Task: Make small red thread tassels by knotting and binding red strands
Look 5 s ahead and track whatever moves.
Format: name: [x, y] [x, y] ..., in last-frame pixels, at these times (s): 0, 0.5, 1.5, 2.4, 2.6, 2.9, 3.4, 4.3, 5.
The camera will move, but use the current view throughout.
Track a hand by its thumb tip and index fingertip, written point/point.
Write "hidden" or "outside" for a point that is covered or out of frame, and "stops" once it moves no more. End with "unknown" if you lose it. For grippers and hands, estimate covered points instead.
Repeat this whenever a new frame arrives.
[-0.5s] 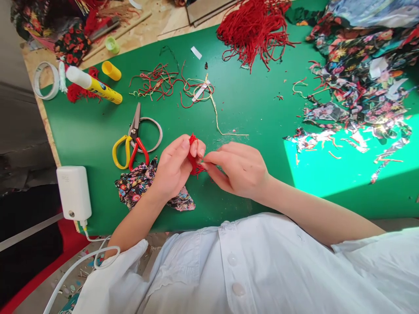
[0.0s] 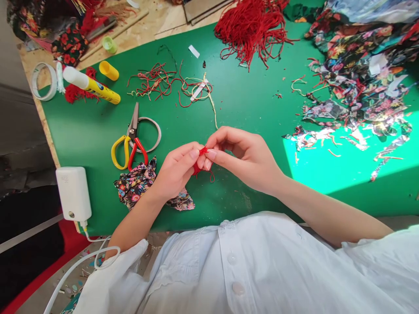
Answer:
small red thread bundle (tassel): [201, 155] [203, 149] [209, 164] [213, 152] [212, 148] [204, 145] [196, 155] [193, 151] [195, 157]
left hand: [200, 146]/[200, 167] [200, 144]/[200, 161] [210, 155]/[205, 172] [204, 152]/[202, 169] [200, 147]/[201, 164] [193, 143]/[193, 161] [187, 149]/[195, 168] [185, 141]/[190, 165] [183, 136]/[195, 156]
right hand: [205, 151]/[208, 154] [207, 153]/[211, 160] [202, 167]/[215, 159] [225, 141]/[228, 159] [228, 136]/[232, 156] [219, 134]/[224, 159] [202, 149]/[198, 164] [203, 147]/[209, 164] [201, 146]/[203, 163]

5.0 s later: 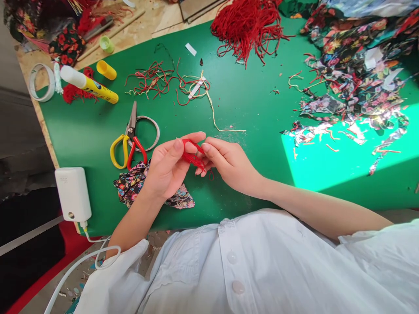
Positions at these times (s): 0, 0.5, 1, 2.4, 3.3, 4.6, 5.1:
small red thread bundle (tassel): [193, 154] [193, 152] [191, 152] [202, 171] [205, 159] [189, 141] [196, 149]
single red binding thread: [212, 175] [212, 175] [212, 175] hidden hidden [202, 155] [201, 161]
left hand: [180, 133]/[193, 153] [177, 131]/[187, 151] [186, 135]/[194, 152] [213, 157]/[203, 177] [212, 146]/[194, 169] [187, 126]/[183, 153] [191, 145]/[193, 164]
right hand: [199, 143]/[201, 160] [204, 141]/[203, 157] [223, 130]/[209, 131] [214, 164]/[210, 166] [209, 161]/[212, 160] [206, 154]/[208, 161] [200, 160]/[213, 167]

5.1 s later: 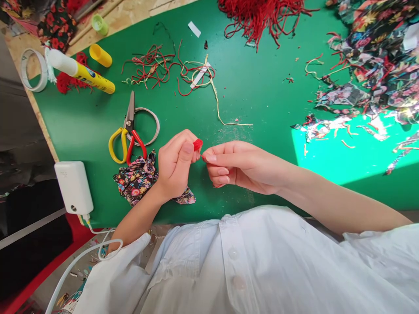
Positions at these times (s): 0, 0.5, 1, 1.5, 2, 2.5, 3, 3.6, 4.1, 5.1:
small red thread bundle (tassel): [198, 145] [201, 148] [201, 147] [202, 149] [203, 153] [204, 153] [206, 155] [211, 158] [206, 153] [182, 139]
single red binding thread: [204, 158] [206, 156] hidden hidden hidden hidden hidden hidden [217, 147] [197, 147]
left hand: [192, 141]/[194, 161] [195, 147]/[196, 164] [197, 149]/[197, 162] [198, 149]/[197, 165] [200, 155]/[196, 167] [203, 157]/[197, 168] [209, 164]/[204, 171] [211, 162]/[208, 173] [205, 151]/[194, 171] [186, 122]/[169, 150]
right hand: [202, 157]/[216, 164] [205, 152]/[220, 164] [202, 151]/[213, 164] [206, 152]/[217, 165] [204, 154]/[225, 166] [205, 151]/[214, 162] [209, 153]/[206, 143] [211, 147]/[216, 149] [227, 127]/[229, 135] [209, 141]/[212, 145]

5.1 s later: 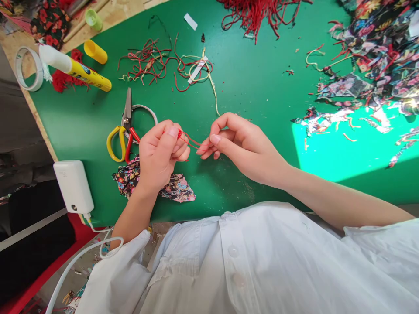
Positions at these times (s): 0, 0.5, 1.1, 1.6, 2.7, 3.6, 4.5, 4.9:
small red thread bundle (tassel): [179, 134] [186, 138] [200, 148] [203, 152] [204, 161] [213, 141] [209, 145] [210, 147]
left hand: [183, 117]/[167, 146] [193, 127]/[173, 149] [206, 139]/[189, 157] [213, 141]/[192, 160] [213, 146]/[192, 163] [192, 138]/[211, 123] [205, 143]/[206, 142] [208, 146]/[208, 144]
right hand: [207, 136]/[210, 141] [216, 146]/[206, 135] [202, 154]/[193, 136] [213, 143]/[213, 155] [204, 151]/[209, 159] [217, 132]/[220, 140] [214, 141]/[220, 148] [215, 145]/[218, 151]

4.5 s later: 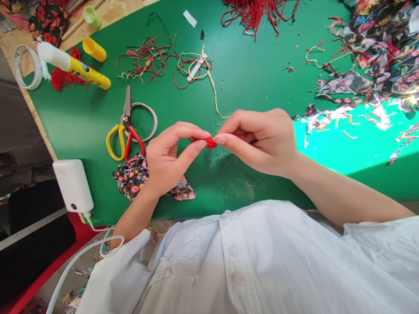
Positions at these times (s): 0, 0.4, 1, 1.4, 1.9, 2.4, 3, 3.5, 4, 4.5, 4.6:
small red thread bundle (tassel): [209, 142] [210, 144] [212, 144] [214, 148] [214, 144] [209, 140] [211, 139] [211, 150] [205, 151] [208, 148] [208, 147]
left hand: [204, 140]/[206, 138] [208, 143]/[208, 141] [209, 141]/[208, 141] [213, 142]/[210, 140] [219, 153]/[211, 144] [210, 143]/[212, 138] [212, 147]/[210, 137] [224, 161]/[228, 147] [219, 152]/[215, 156] [213, 149]/[212, 155] [213, 148]/[213, 155]
right hand: [214, 138]/[219, 145] [215, 142]/[218, 148] [215, 147]/[217, 148] [215, 143]/[219, 151] [215, 133]/[220, 146] [215, 129]/[225, 144] [217, 130]/[220, 141] [213, 150]/[213, 155] [215, 144]/[220, 152] [211, 139]/[222, 151] [209, 138]/[223, 152]

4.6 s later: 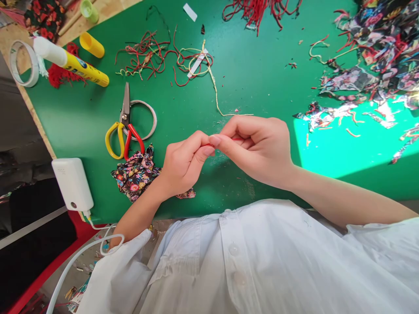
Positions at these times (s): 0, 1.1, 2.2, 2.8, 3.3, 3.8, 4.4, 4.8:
small red thread bundle (tassel): [208, 146] [206, 140] hidden [211, 161] [189, 154] [199, 147] [204, 144] [204, 146]
left hand: [213, 146]/[213, 154] [207, 136]/[209, 142] [210, 145]/[211, 144] [205, 149]/[208, 157] [205, 142]/[204, 153] [201, 139]/[207, 144] [201, 142]/[214, 142] [201, 145]/[205, 145]
right hand: [210, 137]/[224, 150] [213, 129]/[226, 143] [210, 132]/[222, 149] [210, 146]/[221, 164] [205, 164]/[216, 162] [209, 140]/[210, 147] [210, 144]/[215, 151] [208, 146]/[214, 151]

